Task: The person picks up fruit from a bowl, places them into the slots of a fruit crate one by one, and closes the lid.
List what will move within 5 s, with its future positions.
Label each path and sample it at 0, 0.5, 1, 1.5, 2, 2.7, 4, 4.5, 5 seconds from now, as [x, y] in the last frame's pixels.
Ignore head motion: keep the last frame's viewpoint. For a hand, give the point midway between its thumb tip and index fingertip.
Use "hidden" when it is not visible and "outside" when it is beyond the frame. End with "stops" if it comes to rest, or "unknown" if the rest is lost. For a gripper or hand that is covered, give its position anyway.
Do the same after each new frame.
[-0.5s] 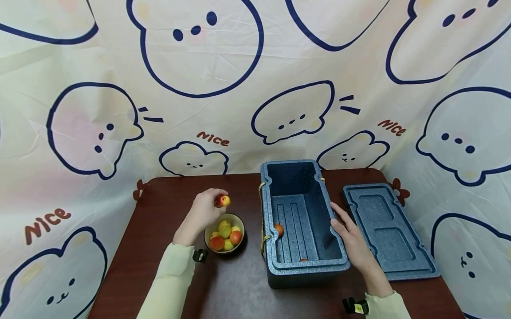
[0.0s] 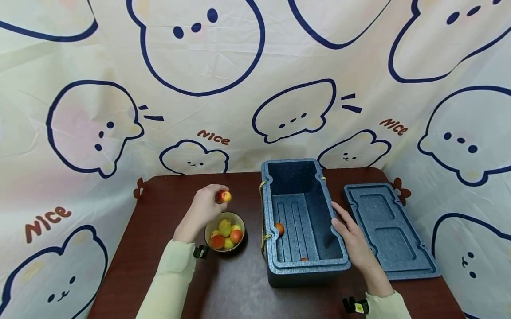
red and yellow nectarine: [224, 197] [227, 194] [228, 191] [230, 186] [234, 183] [242, 179] [258, 176] [263, 177] [267, 177]
left hand: [223, 198] [225, 195] [227, 191] [230, 188] [233, 184] [241, 181] [257, 179] [262, 179] [266, 179]

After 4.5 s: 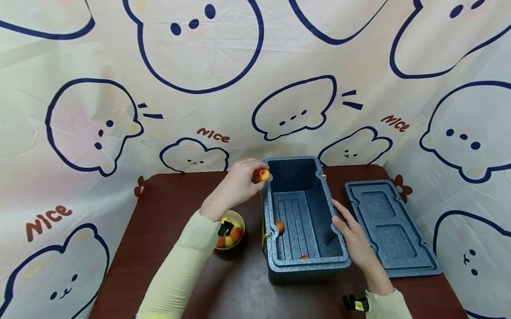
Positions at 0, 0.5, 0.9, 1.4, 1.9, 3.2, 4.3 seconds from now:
red and yellow nectarine: [263, 175] [267, 175] [272, 177] [278, 177] [283, 180] [293, 190] [297, 199]
left hand: [261, 177] [266, 177] [271, 179] [277, 181] [283, 183] [292, 193] [296, 202]

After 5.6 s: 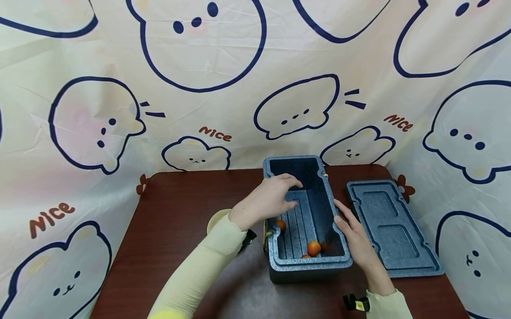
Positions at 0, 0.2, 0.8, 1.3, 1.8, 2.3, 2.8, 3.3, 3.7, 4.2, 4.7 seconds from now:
left hand: [294, 196] [287, 189] [254, 175] [237, 183] [228, 198] [226, 210] [225, 216] [227, 222] stops

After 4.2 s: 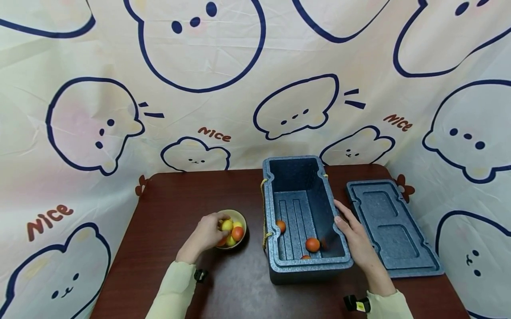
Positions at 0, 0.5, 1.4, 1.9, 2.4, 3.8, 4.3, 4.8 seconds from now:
yellow-green fruit: [227, 226] [226, 225] [223, 215] [223, 209] [226, 203] [239, 187] [245, 185] [250, 181]
left hand: [225, 226] [224, 225] [222, 216] [222, 210] [225, 204] [239, 189] [244, 186] [250, 182]

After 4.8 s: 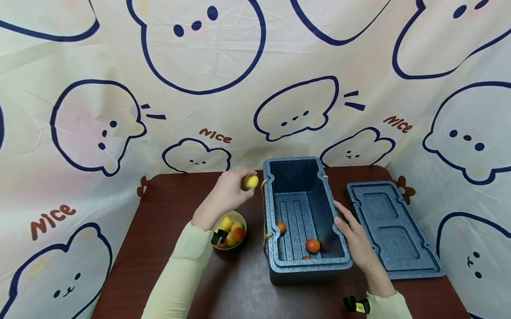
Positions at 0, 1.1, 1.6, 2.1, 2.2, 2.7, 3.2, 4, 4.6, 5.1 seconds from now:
yellow-green fruit: [251, 182] [264, 179] [269, 179] [276, 179] [277, 180] [284, 183] [289, 185] [302, 189] [304, 192] [291, 224]
left hand: [250, 183] [263, 181] [268, 180] [275, 181] [277, 182] [283, 185] [289, 187] [301, 192] stops

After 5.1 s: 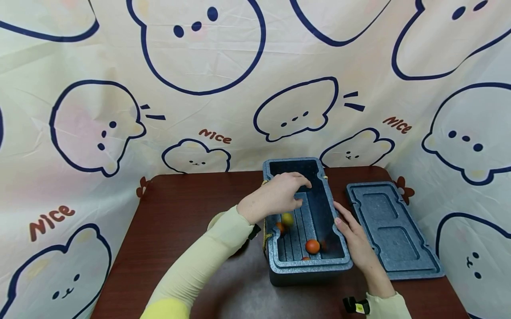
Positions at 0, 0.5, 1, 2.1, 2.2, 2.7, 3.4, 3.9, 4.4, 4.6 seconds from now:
left hand: [302, 195] [301, 196] [291, 185] [235, 194] [232, 198] [226, 214] [226, 226] [224, 231] [223, 235] [222, 237]

